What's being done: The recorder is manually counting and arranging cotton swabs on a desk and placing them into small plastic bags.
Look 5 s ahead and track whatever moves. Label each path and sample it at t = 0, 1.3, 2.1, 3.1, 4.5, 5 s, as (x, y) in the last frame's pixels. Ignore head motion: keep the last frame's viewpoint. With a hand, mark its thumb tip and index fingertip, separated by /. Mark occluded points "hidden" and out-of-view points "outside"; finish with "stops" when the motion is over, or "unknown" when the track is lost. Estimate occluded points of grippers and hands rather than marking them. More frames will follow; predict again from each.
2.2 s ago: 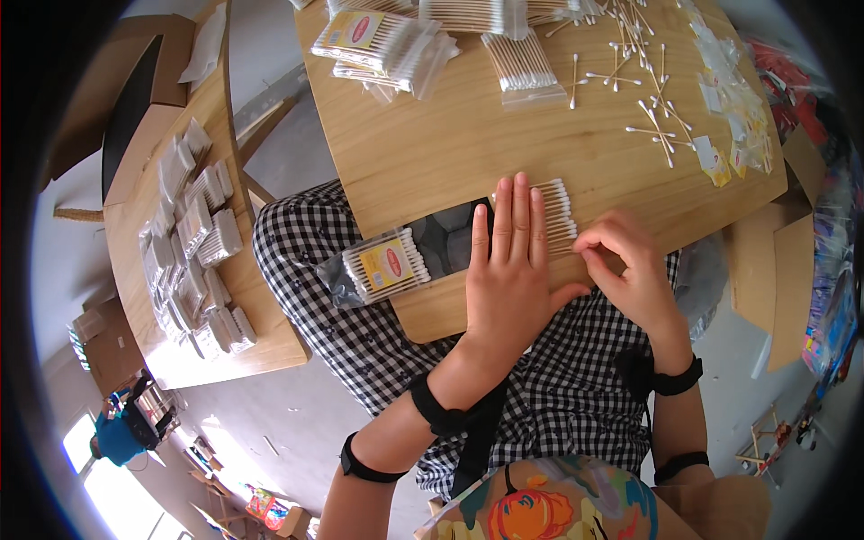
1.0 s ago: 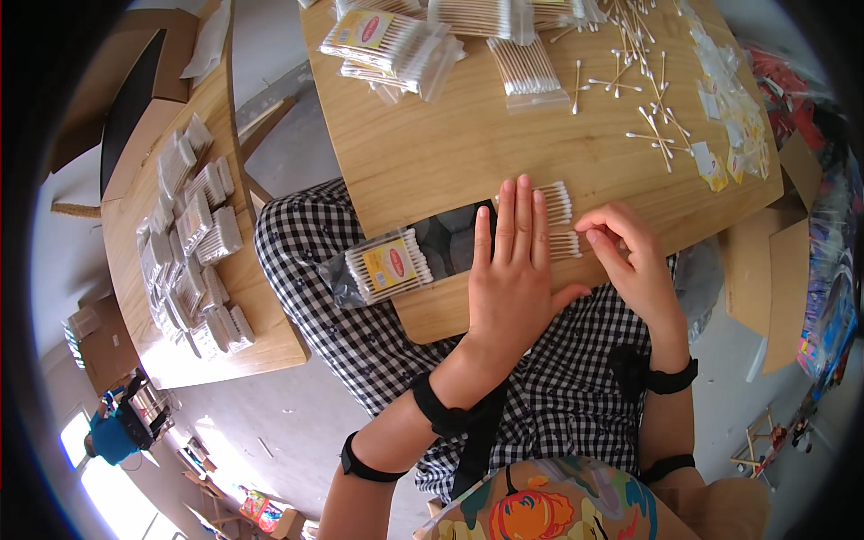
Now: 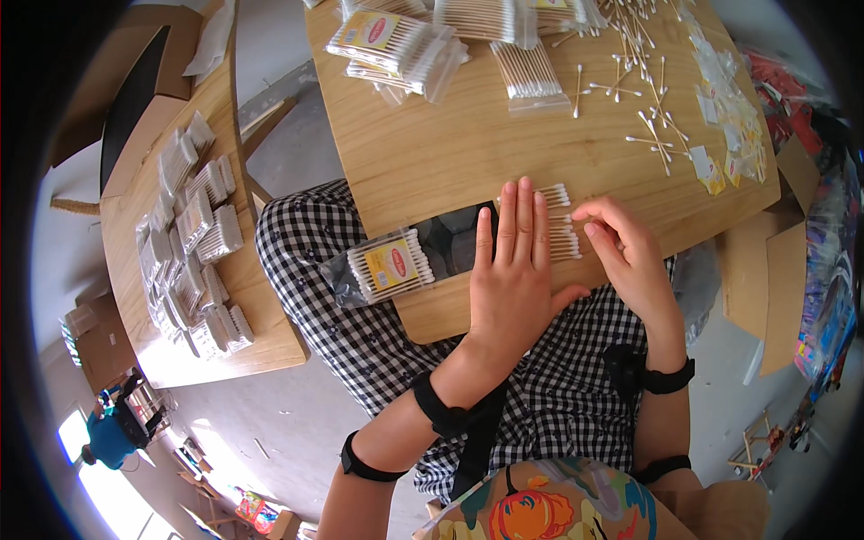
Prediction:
single cotton swab: hidden hidden (551, 187) (666, 229) hidden hidden
right hand: (591, 226)/(580, 215) (587, 203)/(578, 196) (585, 202)/(575, 192) (689, 246)/(688, 239) (583, 255)/(593, 252) (588, 232)/(596, 227)

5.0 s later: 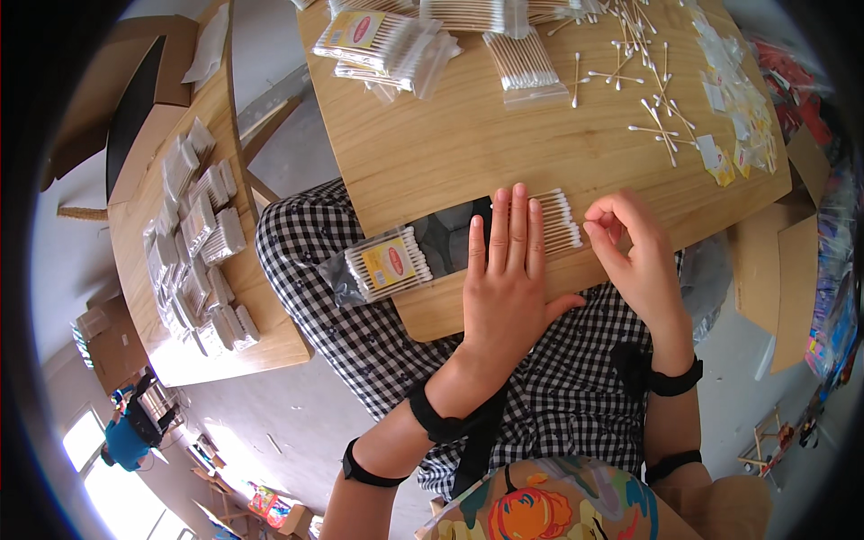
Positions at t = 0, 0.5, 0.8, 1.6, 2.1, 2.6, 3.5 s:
row of cotton swabs: (552, 223) (550, 224) (554, 224) (537, 235) (525, 238) (509, 241) hidden
right hand: (591, 226)/(599, 221) (577, 218)/(584, 216) (597, 219)/(605, 216) (629, 198)/(587, 149) (593, 198)/(579, 147) (519, 182)/(520, 129) (523, 179)/(519, 127)

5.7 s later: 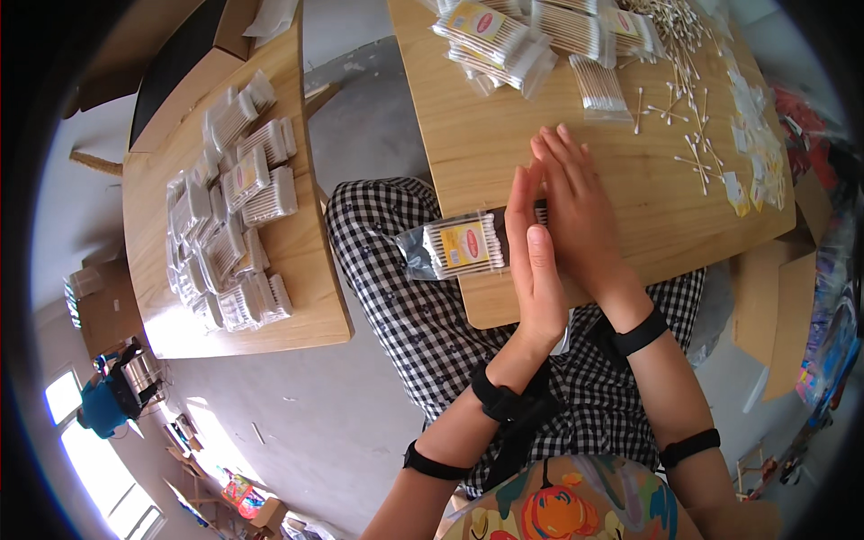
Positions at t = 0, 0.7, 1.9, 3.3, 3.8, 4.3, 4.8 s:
row of cotton swabs: (541, 213) (520, 229) (492, 239) hidden hidden hidden hidden
plastic swab bag with yellow label: (460, 244) (476, 241) (481, 240) (464, 240) (459, 245) stops
bunch of loose cotton swabs: (698, 163) (698, 163) (698, 163) (698, 163) (698, 163) (685, 147) (677, 147)
left hand: (526, 228)/(513, 165) (433, 189)/(437, 215) (440, 185)/(452, 217) (427, 245)/(404, 220) (400, 247)/(366, 215) (598, 201)/(606, 165) (591, 209)/(604, 172)
right hand: (547, 186)/(542, 140) (538, 183)/(518, 133) (500, 188)/(480, 143) (570, 207)/(529, 163) (602, 187)/(608, 145) (678, 156)/(700, 132) (679, 162)/(683, 159)

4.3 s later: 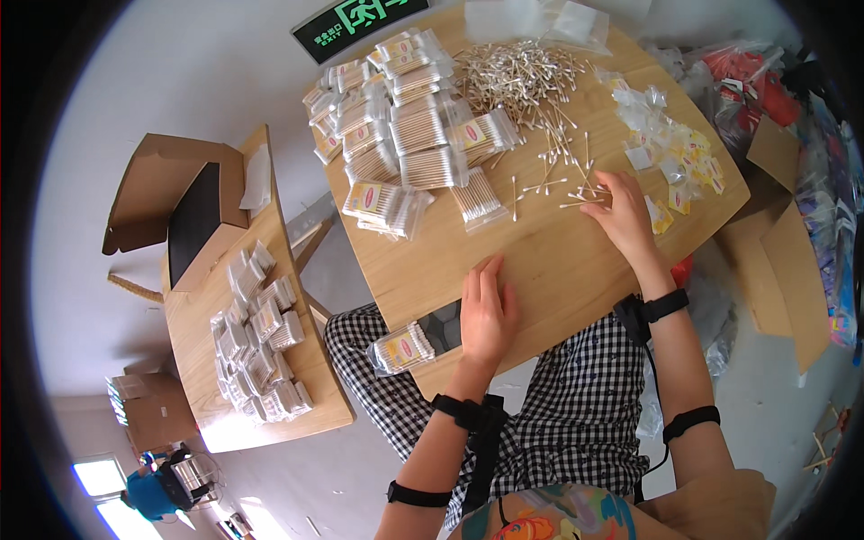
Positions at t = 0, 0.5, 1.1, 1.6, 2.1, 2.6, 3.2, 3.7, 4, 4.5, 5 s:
bunch of loose cotton swabs: (585, 197) (567, 205) (518, 273) (531, 270) (531, 272) stops
single cotton swab: hidden hidden hidden hidden hidden hidden (579, 195) (540, 217) hidden hidden hidden
left hand: (506, 284)/(498, 256) (504, 292)/(500, 262) (522, 295)/(510, 255) (517, 286)/(515, 275) (516, 286)/(514, 279) (519, 291)/(518, 272) (519, 290)/(514, 272) (520, 289)/(515, 269) (522, 289)/(516, 264) stops
right hand: (585, 207)/(598, 173) (580, 215)/(580, 211) (530, 277)/(522, 262) (551, 270)/(550, 258) (596, 235)/(596, 233) (533, 208)/(523, 201) (547, 240)/(544, 229) (554, 221)/(558, 217) (548, 260)/(549, 253) (550, 247)/(549, 245) (553, 141)/(586, 130)

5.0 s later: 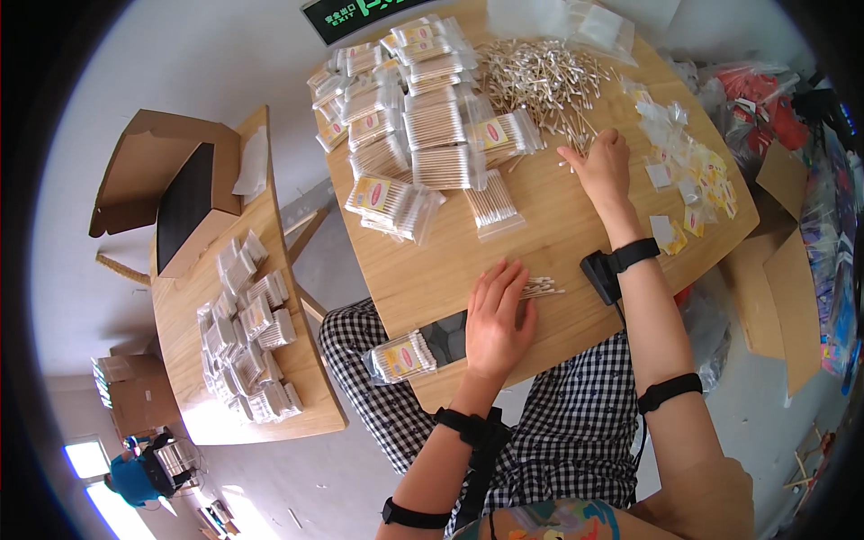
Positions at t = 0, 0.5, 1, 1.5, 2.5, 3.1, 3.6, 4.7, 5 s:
bunch of loose cotton swabs: (537, 288) (545, 296) (524, 292) (523, 293) (515, 273) (529, 307) (515, 275) stops
small cluster of cotton swabs: (576, 153) (573, 209) hidden hidden hidden hidden hidden hidden hidden
left hand: (527, 301)/(524, 272) (532, 312)/(532, 286) (541, 305)/(503, 243) (556, 321)/(498, 266) (551, 311)/(494, 256) (567, 341)/(506, 285) (559, 309)/(494, 249) (555, 317)/(492, 257) (556, 313)/(490, 255)
right hand: (570, 147)/(604, 139) (596, 222)/(599, 214) (539, 275)/(534, 269) (566, 257)/(559, 241) (558, 253)/(554, 240) stops

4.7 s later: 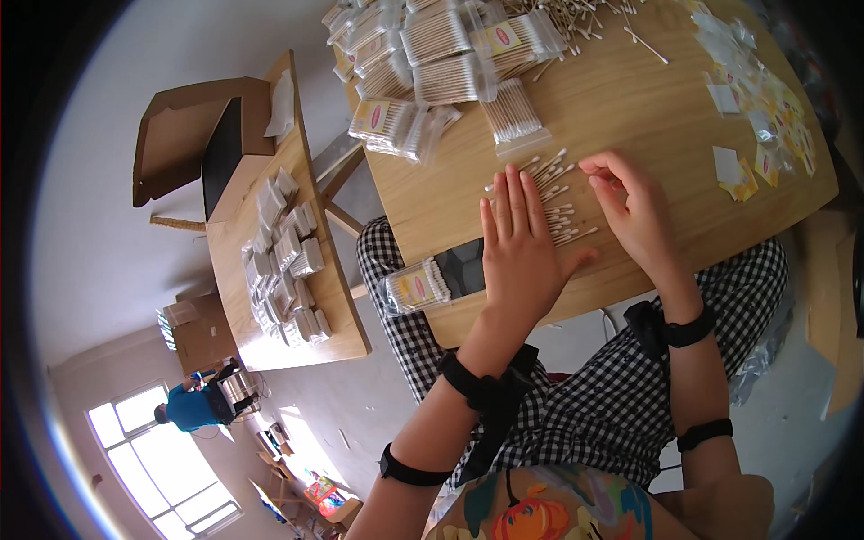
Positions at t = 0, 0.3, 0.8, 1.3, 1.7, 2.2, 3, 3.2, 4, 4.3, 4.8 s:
bunch of loose cotton swabs: (553, 202) (552, 202) (562, 210) (562, 209) (543, 218) (543, 218) (535, 219) (533, 222) (559, 222) (558, 230) (557, 239)
right hand: (596, 177)/(590, 165) (593, 174)/(587, 162) (579, 200)/(585, 198) (585, 205)/(588, 198) (597, 221)/(596, 163) (564, 242)/(572, 156) (610, 192)/(581, 149) (617, 186)/(584, 143) (605, 179)/(591, 160) (603, 209)/(600, 205) (583, 233)/(586, 227)

